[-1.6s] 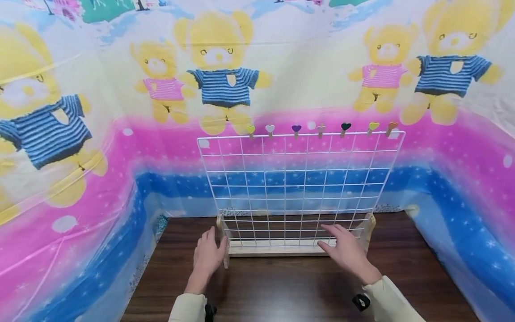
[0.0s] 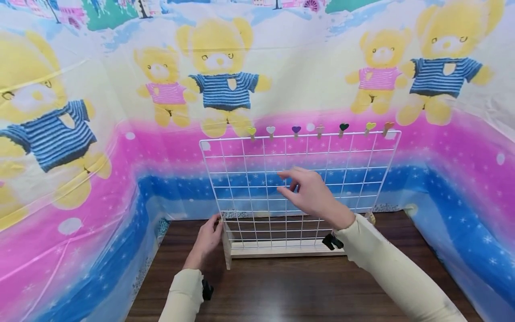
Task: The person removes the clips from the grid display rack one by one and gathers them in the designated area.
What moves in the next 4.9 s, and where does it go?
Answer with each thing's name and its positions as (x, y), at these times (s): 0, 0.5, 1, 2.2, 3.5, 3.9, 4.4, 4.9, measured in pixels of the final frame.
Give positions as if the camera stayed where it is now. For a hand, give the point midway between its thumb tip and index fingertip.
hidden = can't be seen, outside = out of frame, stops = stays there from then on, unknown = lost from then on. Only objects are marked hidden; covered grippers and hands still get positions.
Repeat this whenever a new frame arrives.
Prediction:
yellow heart clip: (253, 132) (253, 132) (253, 132) (253, 133) (253, 155) (258, 180) (264, 219) (269, 251)
right hand: (271, 183) (260, 156) (250, 134) (245, 135) (246, 154) (251, 178) (258, 214) (262, 246)

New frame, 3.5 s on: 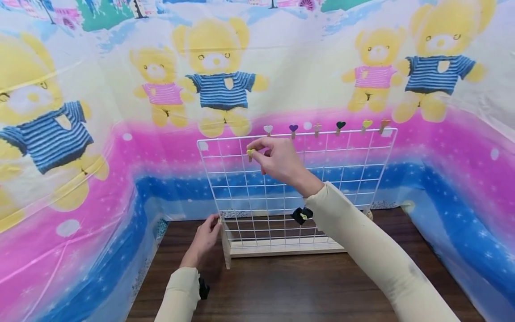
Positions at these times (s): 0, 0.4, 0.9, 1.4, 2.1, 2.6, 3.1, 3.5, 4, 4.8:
yellow heart clip: (250, 154) (256, 179) (262, 217) (268, 250) (268, 270) (266, 277) (268, 278) (270, 275) stops
right hand: (243, 153) (249, 177) (256, 213) (261, 244) (262, 264) (260, 271) (262, 271) (264, 268) (265, 267) (271, 258)

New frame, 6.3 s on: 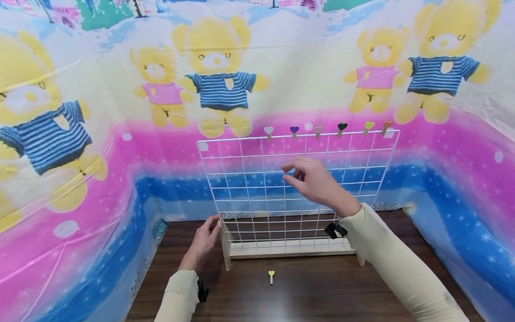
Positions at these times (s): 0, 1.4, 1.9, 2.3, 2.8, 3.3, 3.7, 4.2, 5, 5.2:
white heart clip: (269, 131) (269, 131) (270, 133) (265, 134) (272, 157) (281, 189) (286, 209) (290, 231) (290, 257) (291, 259)
right hand: (276, 175) (259, 131) (260, 134) (258, 135) (263, 157) (271, 187) (276, 205) (282, 226) (282, 251) (282, 253)

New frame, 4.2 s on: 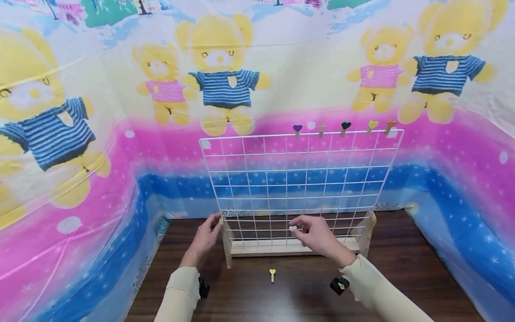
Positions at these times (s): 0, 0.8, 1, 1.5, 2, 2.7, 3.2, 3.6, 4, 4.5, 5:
white heart clip: (292, 230) (291, 255) (292, 258) (290, 268) (287, 275) stops
right hand: (284, 225) (283, 250) (284, 252) (283, 261) (280, 269) (280, 270) (279, 267) (280, 265) (284, 257) (285, 245) (286, 239)

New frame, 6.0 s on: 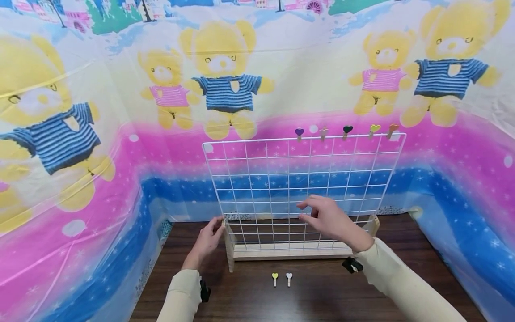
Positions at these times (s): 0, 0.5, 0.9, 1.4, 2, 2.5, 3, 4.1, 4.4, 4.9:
purple heart clip: (299, 133) (299, 133) (299, 133) (299, 133) (299, 133) (299, 133) (300, 132) (301, 132) (300, 142) (304, 172)
right hand: (291, 211) (290, 193) (289, 183) (290, 169) (289, 144) (289, 134) (289, 134) (290, 133) (289, 143) (294, 173)

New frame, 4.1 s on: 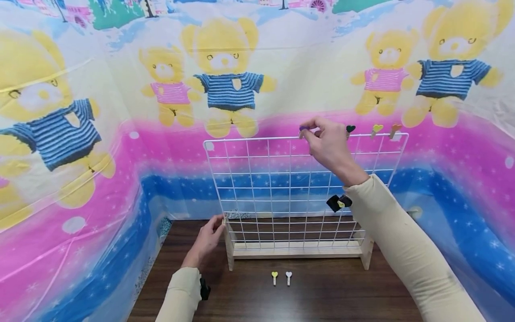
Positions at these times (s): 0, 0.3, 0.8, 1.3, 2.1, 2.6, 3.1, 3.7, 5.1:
purple heart clip: (303, 131) (302, 141) (306, 172) (305, 215) (308, 251) (307, 261) (304, 269) (305, 278) (304, 276)
right hand: (293, 132) (292, 142) (295, 173) (296, 213) (298, 246) (298, 256) (296, 265) stops

